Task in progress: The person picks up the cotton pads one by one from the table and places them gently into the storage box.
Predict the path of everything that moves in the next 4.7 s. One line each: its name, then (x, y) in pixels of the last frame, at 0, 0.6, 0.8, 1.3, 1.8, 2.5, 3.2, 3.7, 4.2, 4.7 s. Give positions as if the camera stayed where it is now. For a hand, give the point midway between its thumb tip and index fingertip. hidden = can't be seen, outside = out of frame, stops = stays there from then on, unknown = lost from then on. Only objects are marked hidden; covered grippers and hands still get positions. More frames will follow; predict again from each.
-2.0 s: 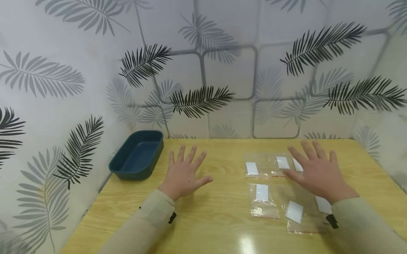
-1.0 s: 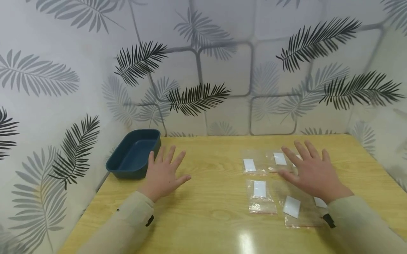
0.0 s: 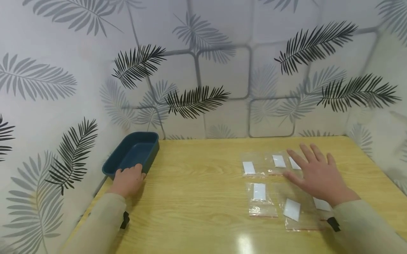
dark blue storage box: (132, 155) (133, 155) (134, 155) (137, 156) (148, 158) (175, 164) (199, 169) (215, 173) (217, 175) (218, 179)
left hand: (149, 171) (150, 171) (152, 170) (157, 172) (167, 175) (195, 184) (219, 189) (234, 194) (239, 192) (200, 161)

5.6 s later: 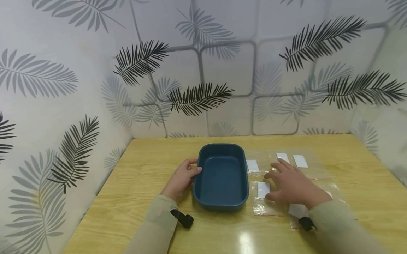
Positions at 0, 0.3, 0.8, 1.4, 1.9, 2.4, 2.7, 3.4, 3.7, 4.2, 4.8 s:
cotton pad in clear zip bag: (265, 195) (265, 195) (264, 195) (263, 195) (265, 187) (261, 175) (254, 167) (227, 165) (226, 171) (227, 181) (227, 181)
right hand: (261, 182) (260, 186) (260, 186) (260, 185) (262, 178) (259, 167) (252, 159) (228, 158) (227, 158) (233, 153) (251, 153)

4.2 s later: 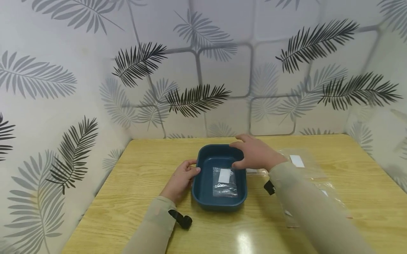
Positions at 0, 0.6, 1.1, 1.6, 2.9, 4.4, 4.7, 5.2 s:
cotton pad in clear zip bag: (252, 171) (252, 171) (252, 171) (251, 165) (253, 162) (224, 166) (220, 166) (218, 174)
right hand: (231, 153) (249, 153) (248, 161) (248, 163) (251, 160) (225, 164) (220, 165) (218, 165)

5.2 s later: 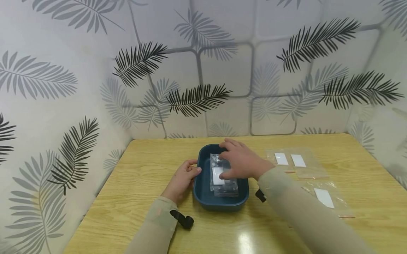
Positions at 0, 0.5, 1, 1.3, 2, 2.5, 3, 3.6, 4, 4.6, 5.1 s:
cotton pad in clear zip bag: (281, 159) (281, 159) (281, 159) (281, 159) (281, 159) (281, 159) (280, 161) (280, 161) (280, 160) (275, 157) (266, 152)
right hand: (219, 165) (224, 163) (236, 157) (246, 154) (270, 153) (276, 156) (274, 158) (273, 160) (274, 160) (269, 155) (261, 152)

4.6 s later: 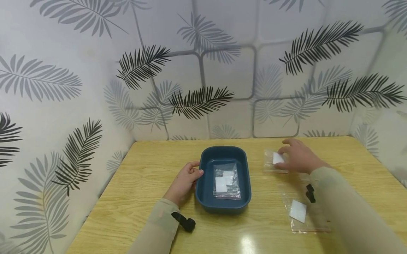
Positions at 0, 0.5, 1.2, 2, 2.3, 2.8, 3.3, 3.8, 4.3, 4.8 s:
cotton pad in clear zip bag: (277, 159) (269, 155) (247, 159) (231, 165) (231, 177) stops
right hand: (271, 158) (264, 155) (246, 158) (229, 163) (229, 162) (231, 163) (238, 164) (255, 169) (282, 187) (290, 204)

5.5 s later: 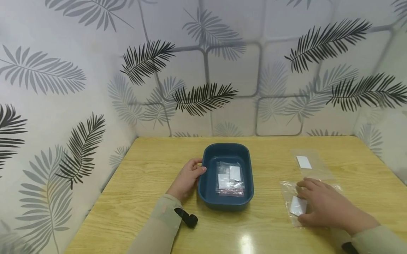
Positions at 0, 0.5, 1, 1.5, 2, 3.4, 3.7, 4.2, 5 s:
cotton pad in larger clear zip bag: (299, 205) (299, 207) (298, 206) (295, 205) (291, 199) (245, 165) (235, 163) (232, 162) (227, 177)
right hand: (290, 199) (289, 201) (288, 200) (288, 199) (285, 194) (245, 162) (236, 162) (233, 161) (248, 159)

